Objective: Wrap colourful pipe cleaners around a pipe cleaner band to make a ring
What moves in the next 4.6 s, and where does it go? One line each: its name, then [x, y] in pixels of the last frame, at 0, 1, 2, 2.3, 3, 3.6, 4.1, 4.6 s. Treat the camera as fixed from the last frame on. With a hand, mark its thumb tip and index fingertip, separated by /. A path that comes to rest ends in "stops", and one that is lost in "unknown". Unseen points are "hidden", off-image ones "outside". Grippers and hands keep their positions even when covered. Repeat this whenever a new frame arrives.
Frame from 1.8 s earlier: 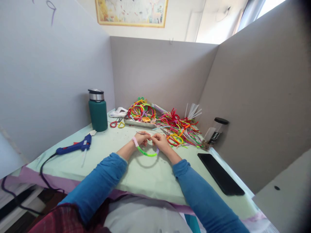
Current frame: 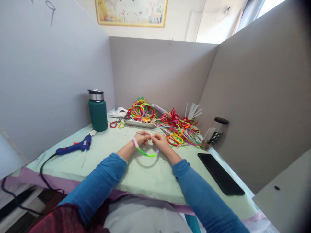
multicoloured pipe cleaner band: [151, 156] [151, 155] [158, 157] [156, 161] [155, 161] [156, 160] [157, 159] [158, 153]
left hand: [154, 136]/[150, 136] [152, 136]/[149, 137] [146, 130]/[148, 133] [153, 139]/[150, 144] [151, 139]/[151, 140] [151, 139]/[149, 141] [151, 138]/[149, 140] [149, 133]/[148, 135]
right hand: [151, 138]/[152, 140] [151, 138]/[151, 140] [156, 135]/[159, 137] [153, 137]/[155, 140] [151, 139]/[153, 141] [160, 131]/[158, 134] [182, 132]/[181, 132] [178, 133]/[176, 132]

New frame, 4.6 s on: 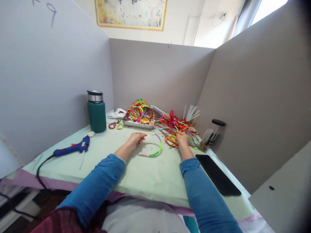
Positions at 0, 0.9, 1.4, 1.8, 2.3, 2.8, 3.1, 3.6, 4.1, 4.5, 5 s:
multicoloured pipe cleaner band: [156, 154] [158, 157] [158, 158] [158, 159] [159, 159] [158, 160] [157, 161] stops
orange pipe cleaner: hidden [168, 122] [172, 125] [169, 121] [168, 126] [165, 126] stops
left hand: [147, 135]/[146, 136] [150, 136]/[148, 138] [149, 137]/[149, 139] [151, 137]/[150, 139] [151, 137]/[150, 140] [151, 136]/[150, 140] [153, 138]/[149, 142] stops
right hand: [176, 134]/[175, 133] [164, 133]/[161, 137] [171, 134]/[169, 133] [167, 138]/[165, 134] [160, 138]/[158, 135] [158, 140]/[155, 139] [157, 140]/[154, 140] [156, 140]/[155, 141] [158, 139]/[157, 140] [159, 138]/[159, 139] [168, 133]/[166, 132]

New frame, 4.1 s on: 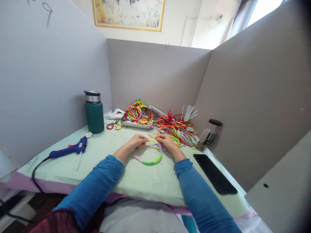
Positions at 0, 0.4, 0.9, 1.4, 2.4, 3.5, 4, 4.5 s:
orange pipe cleaner: [162, 127] [162, 127] [162, 127] [162, 127] [162, 127] [154, 114] [107, 152] [107, 152]
orange pipe cleaner: hidden hidden hidden hidden hidden [167, 117] [157, 131] [154, 128]
left hand: [151, 139]/[148, 143] [149, 140]/[146, 143] [150, 140]/[147, 143] [150, 140]/[146, 143] [151, 140]/[147, 143] [151, 140]/[148, 143] [152, 139]/[151, 137] [151, 136]/[152, 135]
right hand: [156, 140]/[156, 140] [157, 139]/[157, 139] [166, 133]/[164, 132] [181, 137]/[179, 133] [174, 143]/[173, 136] [167, 122]/[167, 126] [160, 121]/[157, 125] [156, 123]/[155, 125]

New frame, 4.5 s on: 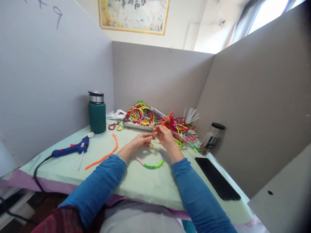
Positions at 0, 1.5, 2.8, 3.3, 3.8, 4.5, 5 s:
orange pipe cleaner: [156, 129] [160, 132] [156, 137] [156, 138] [159, 133] stops
left hand: [153, 137]/[154, 137] [151, 139]/[152, 141] [152, 143]/[151, 144] [151, 145]/[150, 148] [152, 142]/[153, 145] [148, 145]/[149, 146] [149, 144]/[150, 146]
right hand: [159, 125]/[157, 127] [171, 127]/[169, 129] [110, 145]/[114, 145] unknown

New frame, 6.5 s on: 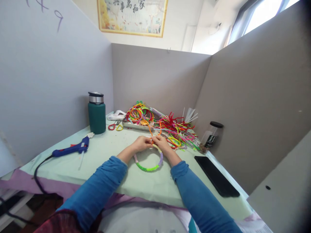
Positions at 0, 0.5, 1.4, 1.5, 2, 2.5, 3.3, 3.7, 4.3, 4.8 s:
multicoloured pipe cleaner band: [154, 169] [154, 169] [153, 168] [153, 168] [154, 166] [153, 165] [153, 165] [153, 165] [153, 166] [154, 161]
orange pipe cleaner: [155, 136] [155, 137] [155, 137] [155, 137] [154, 136] [152, 136] [151, 136] [150, 137] stops
left hand: [153, 147]/[151, 148] [152, 146]/[150, 148] [152, 144]/[151, 146] [152, 143]/[151, 144] [152, 141]/[153, 141] [150, 142]/[150, 143] [149, 144]/[150, 140] [148, 143]/[151, 138] [148, 143]/[151, 137] [146, 132]/[145, 138]
right hand: [151, 137]/[153, 142] [152, 138]/[153, 143] [151, 138]/[153, 142] [151, 138]/[153, 143] [151, 140]/[153, 144] [151, 139]/[152, 141] [151, 143]/[150, 143] [151, 144]/[149, 144] [151, 143]/[150, 145] [154, 142]/[153, 142]

